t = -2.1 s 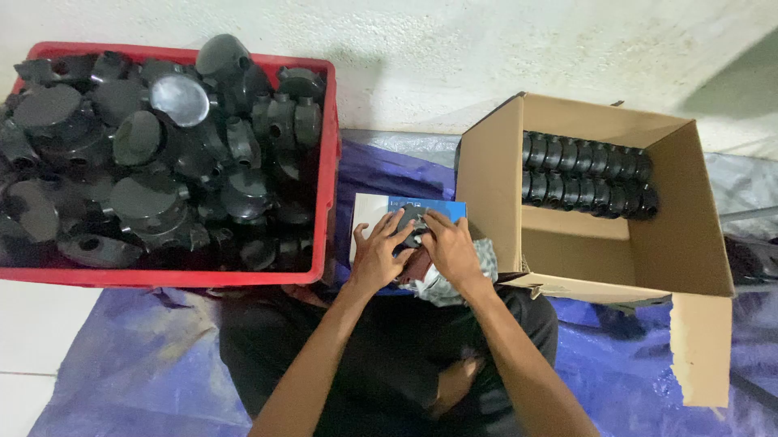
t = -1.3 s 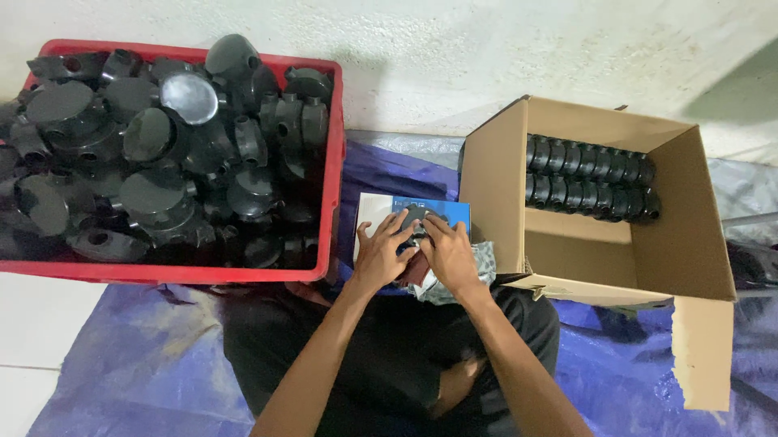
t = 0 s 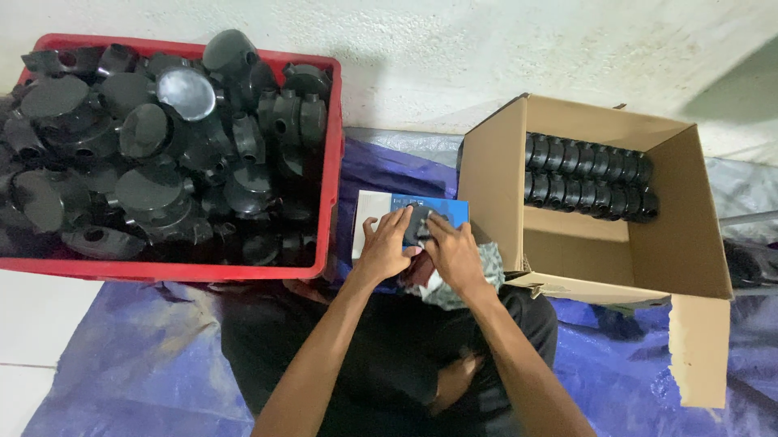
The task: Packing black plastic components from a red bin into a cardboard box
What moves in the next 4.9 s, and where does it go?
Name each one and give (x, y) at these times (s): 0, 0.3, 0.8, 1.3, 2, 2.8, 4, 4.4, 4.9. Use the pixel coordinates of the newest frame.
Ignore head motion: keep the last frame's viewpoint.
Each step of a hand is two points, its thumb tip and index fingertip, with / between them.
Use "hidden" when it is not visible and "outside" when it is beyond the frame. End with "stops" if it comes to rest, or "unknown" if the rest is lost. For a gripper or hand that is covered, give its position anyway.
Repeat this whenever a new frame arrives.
right hand: (429, 240)/(425, 224) (418, 247)/(410, 233) (422, 234)/(415, 220) (429, 249)/(421, 235) (427, 250)/(419, 234) (414, 235)/(409, 220) (436, 252)/(426, 238) (430, 262)/(420, 243) (431, 244)/(429, 222)

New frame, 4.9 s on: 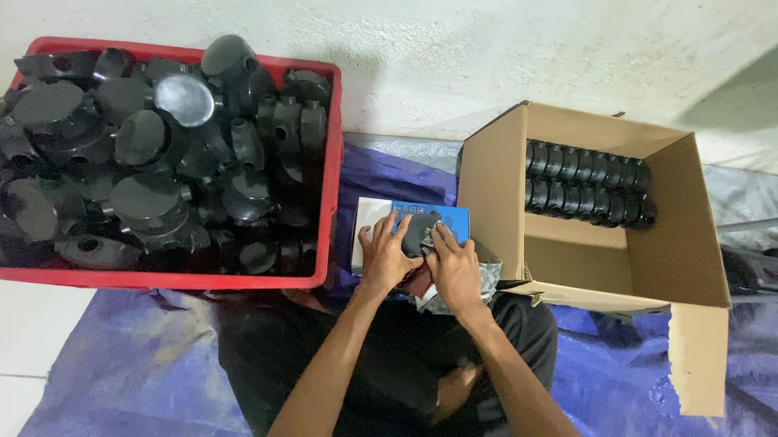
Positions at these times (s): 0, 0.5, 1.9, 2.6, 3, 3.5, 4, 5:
grey patterned and maroon rag: (447, 283) (448, 286) (445, 298) (443, 299) (447, 283) (448, 289) (448, 289) (452, 282)
left hand: (419, 259)/(408, 217) (420, 261)/(410, 218) (420, 260)/(411, 216) (417, 259)/(410, 217) (422, 263)/(411, 217) (428, 262)/(413, 216) (431, 260)/(431, 213) (435, 266)/(435, 233)
right hand: (432, 254)/(430, 231) (436, 257)/(432, 238) (434, 267)/(426, 251) (433, 275)/(424, 254) (443, 254)/(438, 230) (457, 274)/(456, 250) (464, 271)/(467, 252) (457, 250)/(457, 236)

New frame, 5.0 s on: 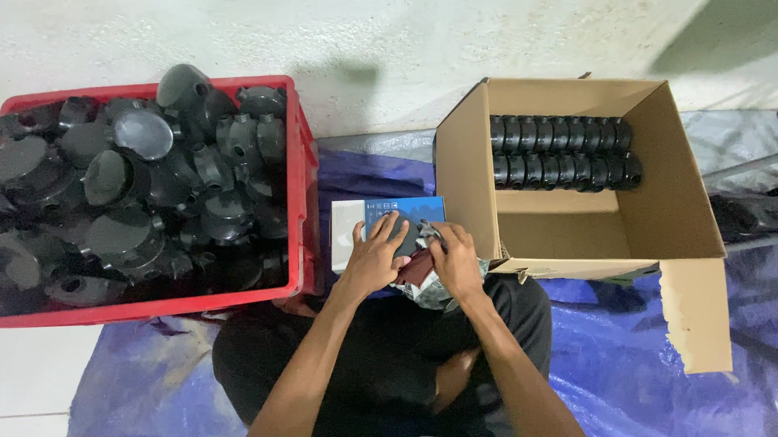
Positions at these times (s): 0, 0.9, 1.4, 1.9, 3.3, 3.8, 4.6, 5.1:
grey patterned and maroon rag: (429, 272) (424, 278) (426, 277) (421, 281) stops
right hand: (430, 239)/(428, 225) (426, 254)/(420, 233) (425, 236)/(417, 222) (426, 259)/(424, 240) (426, 249)/(425, 231) (423, 259)/(425, 241) stops

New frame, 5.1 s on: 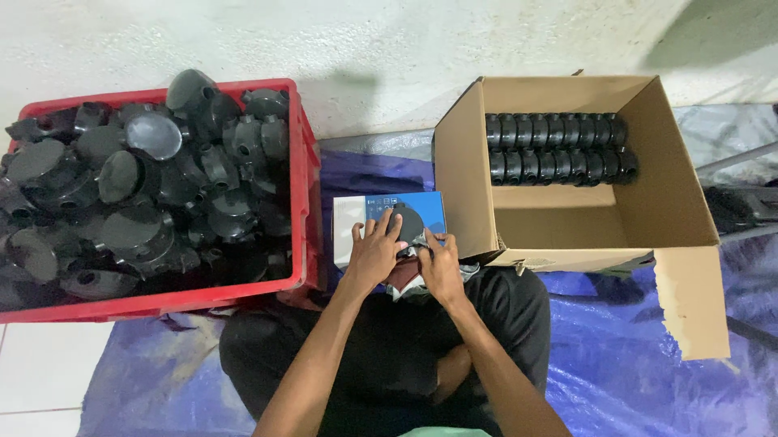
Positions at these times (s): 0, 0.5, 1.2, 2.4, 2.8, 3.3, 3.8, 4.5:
right hand: (424, 251)/(427, 231) (421, 256)/(424, 238) (423, 256)/(424, 238) (410, 274)/(406, 250) (421, 259)/(427, 234) (413, 264)/(417, 243) (406, 262)/(424, 233) (416, 256)/(425, 234)

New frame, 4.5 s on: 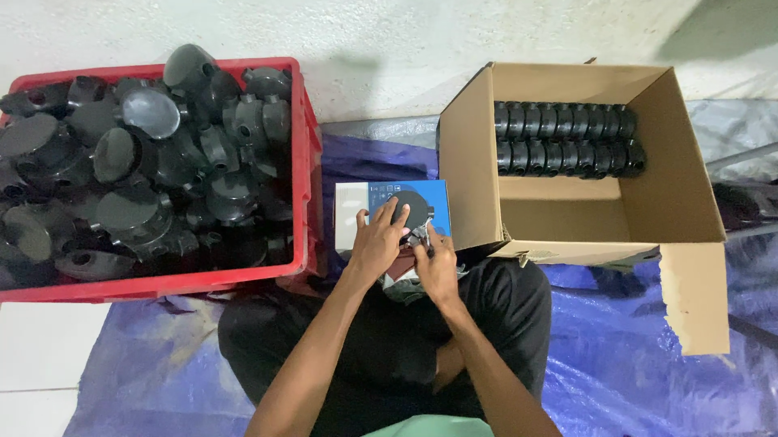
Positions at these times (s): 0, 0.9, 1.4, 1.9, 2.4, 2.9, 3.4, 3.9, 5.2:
grey patterned and maroon rag: (416, 268) (415, 282) (419, 275) (419, 279) (419, 275) (417, 279) (420, 275) (418, 273) (424, 254)
left hand: (406, 230)/(407, 209) (409, 226)/(406, 209) (408, 229)/(407, 207) (410, 225)/(407, 207) (410, 223)/(406, 204) (411, 228)/(410, 205) (408, 218)/(421, 201) (411, 233)/(419, 193) (399, 236)/(400, 187)
right hand: (418, 246)/(428, 224) (415, 263)/(418, 240) (405, 257)/(417, 232) (401, 260)/(410, 233) (421, 255)/(428, 231) (418, 247)/(426, 230) (423, 244)/(427, 231) (429, 241)/(433, 226) (419, 236)/(406, 212)

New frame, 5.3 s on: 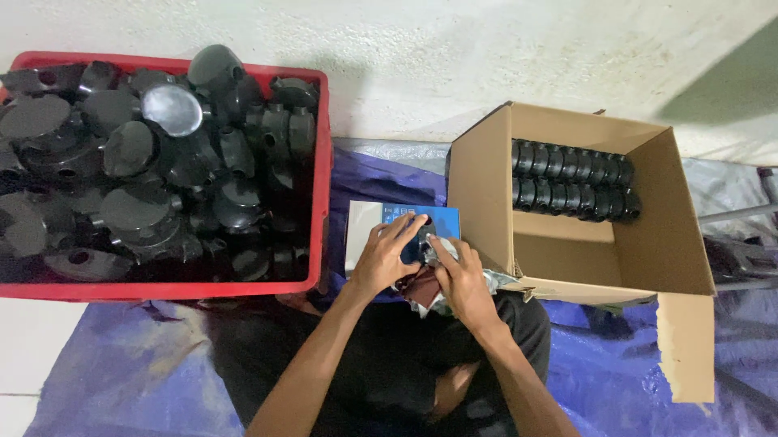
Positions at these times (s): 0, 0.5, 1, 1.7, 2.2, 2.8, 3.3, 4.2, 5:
grey patterned and maroon rag: (441, 284) (442, 282) (440, 285) (427, 297) (420, 306) (437, 293) (443, 287) (433, 285) (434, 289)
left hand: (415, 264)/(426, 216) (418, 260)/(424, 211) (417, 262)/(425, 214) (415, 265)/(422, 215) (417, 262)/(421, 213) (416, 265)/(421, 213) (413, 269)/(423, 222) (409, 266)/(414, 219) (407, 280)/(393, 227)
right hand: (439, 267)/(429, 240) (439, 260)/(430, 233) (440, 263)/(431, 234) (435, 271)/(428, 249) (433, 285)/(429, 264) (446, 272)/(443, 248) (442, 267)/(432, 248) (430, 265)/(421, 239) (429, 273)/(421, 253)

